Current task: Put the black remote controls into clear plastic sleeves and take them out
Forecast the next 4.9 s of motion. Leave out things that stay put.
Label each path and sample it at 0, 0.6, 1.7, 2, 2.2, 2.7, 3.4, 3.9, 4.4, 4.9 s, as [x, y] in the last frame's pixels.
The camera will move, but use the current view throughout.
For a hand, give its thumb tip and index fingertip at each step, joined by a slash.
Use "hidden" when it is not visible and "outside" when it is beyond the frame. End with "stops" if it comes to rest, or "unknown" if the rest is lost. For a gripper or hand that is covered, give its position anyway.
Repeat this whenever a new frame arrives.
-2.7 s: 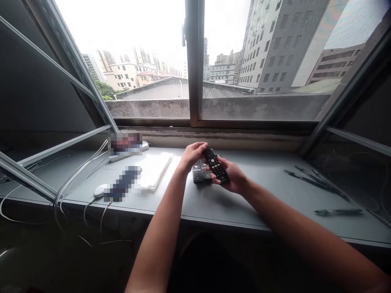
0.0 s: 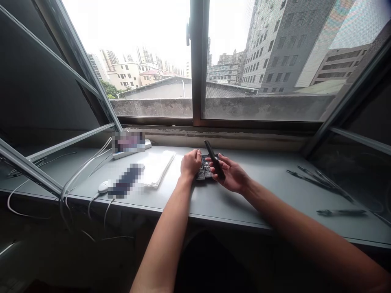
black remote control: [214, 160] [215, 165] [215, 173] [215, 170] [217, 171] [217, 170] [214, 164] [215, 157] [211, 160] [194, 159]
left hand: [199, 152]/[201, 157] [199, 151]/[201, 157] [199, 152]/[202, 156] [199, 152]/[201, 157] [199, 152]/[201, 157] [199, 151]/[201, 157] [199, 152]/[201, 158] [198, 149]/[202, 155] [204, 148]/[207, 157] [193, 145]/[190, 144]
right hand: [218, 156]/[210, 158] [216, 157]/[209, 159] [202, 184]/[202, 185] [201, 182]/[203, 183] [206, 171]/[203, 174] [216, 157]/[207, 164] [216, 157]/[210, 159] [215, 160]/[216, 155] [212, 161]/[210, 156] [212, 159]/[209, 161]

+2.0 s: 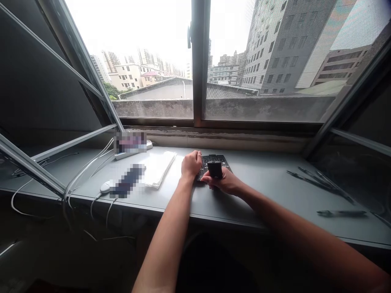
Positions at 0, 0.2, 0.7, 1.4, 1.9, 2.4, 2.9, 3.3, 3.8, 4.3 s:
black remote control: [215, 170] [218, 171] [218, 171] [215, 164] [216, 158] [211, 160] [195, 160] [189, 169] [192, 171] [191, 173]
left hand: [200, 153]/[202, 157] [199, 152]/[201, 158] [199, 152]/[201, 158] [200, 153]/[201, 158] [198, 150]/[202, 155] [204, 149]/[207, 158] [193, 146]/[191, 145] [187, 156]/[186, 154] [190, 159]/[189, 158] [189, 158]/[188, 155]
right hand: [202, 182]/[204, 183] [207, 172]/[203, 175] [217, 158]/[208, 165] [217, 157]/[211, 160] [216, 161]/[216, 156] [213, 161]/[210, 156] [213, 159]/[210, 161] [212, 161]/[209, 163] [207, 170]/[204, 167] [196, 186]/[191, 183]

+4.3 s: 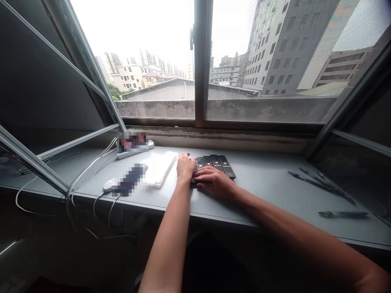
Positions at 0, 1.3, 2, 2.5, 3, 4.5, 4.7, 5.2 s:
left hand: [191, 158]/[190, 155] [202, 160]/[200, 158] [201, 158]/[202, 161] [195, 153]/[195, 154] [182, 158]/[176, 152] [174, 168]/[167, 156] [178, 162]/[166, 147] [177, 162]/[163, 147]
right hand: [198, 185]/[193, 182] [202, 181]/[197, 175] [202, 180]/[197, 174] [204, 177]/[199, 171] [205, 174]/[200, 171] stops

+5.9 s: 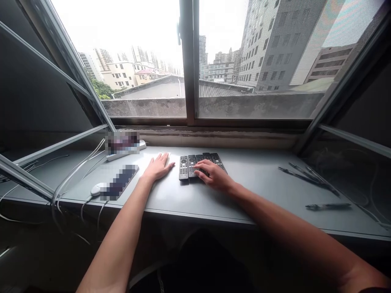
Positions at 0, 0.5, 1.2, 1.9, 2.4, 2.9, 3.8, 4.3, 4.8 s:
clear plastic sleeve: hidden hidden hidden hidden [156, 168] [152, 160] [183, 147] [188, 150] [189, 149]
left hand: [174, 163]/[168, 154] [174, 163]/[169, 155] [170, 157]/[165, 150] [160, 166]/[155, 169] [160, 169]/[154, 170] [157, 155]/[153, 159] unknown
right hand: [196, 172]/[193, 169] [196, 173]/[192, 169] [207, 166]/[209, 158] unknown

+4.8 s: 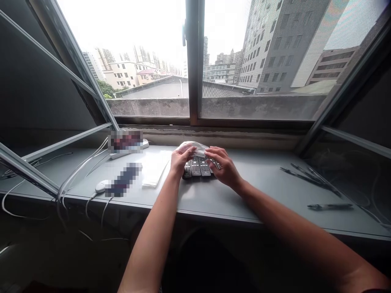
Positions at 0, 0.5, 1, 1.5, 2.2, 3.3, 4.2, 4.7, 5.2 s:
clear plastic sleeve: [192, 147] [191, 149] [191, 148] [191, 149] [191, 150] [181, 150] [183, 154] stops
left hand: [194, 147]/[192, 145] [194, 147]/[194, 148] [195, 147]/[194, 149] [196, 147]/[196, 151] [191, 144]/[195, 151] [169, 144]/[175, 143] [166, 146]/[172, 145] [164, 147]/[171, 146] [160, 148]/[167, 146]
right hand: [209, 161]/[203, 154] [206, 164]/[200, 155] [207, 163]/[201, 151] [205, 166]/[199, 159] [203, 171]/[198, 155] [202, 173]/[196, 157] [202, 176]/[196, 160] [203, 175]/[197, 161] [207, 171]/[200, 161]

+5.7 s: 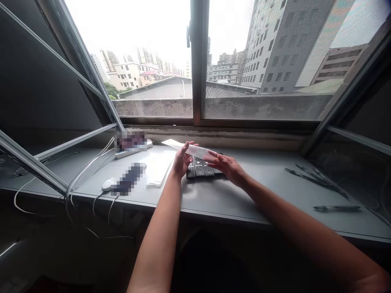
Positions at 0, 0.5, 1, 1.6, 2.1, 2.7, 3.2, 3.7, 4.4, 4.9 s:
black remote control: [223, 162] [224, 164] [224, 158] [219, 155] [220, 154] [221, 153] [221, 157] stops
left hand: [187, 143]/[193, 143] [184, 143]/[185, 143] [183, 144]/[184, 143] [180, 143]/[181, 143] [179, 143]/[180, 143] [180, 145]/[181, 142] stops
right hand: [218, 156]/[206, 152] [218, 156]/[214, 154] [224, 162]/[224, 152] [223, 150]/[218, 153] [221, 151]/[215, 150] [222, 150]/[215, 151] stops

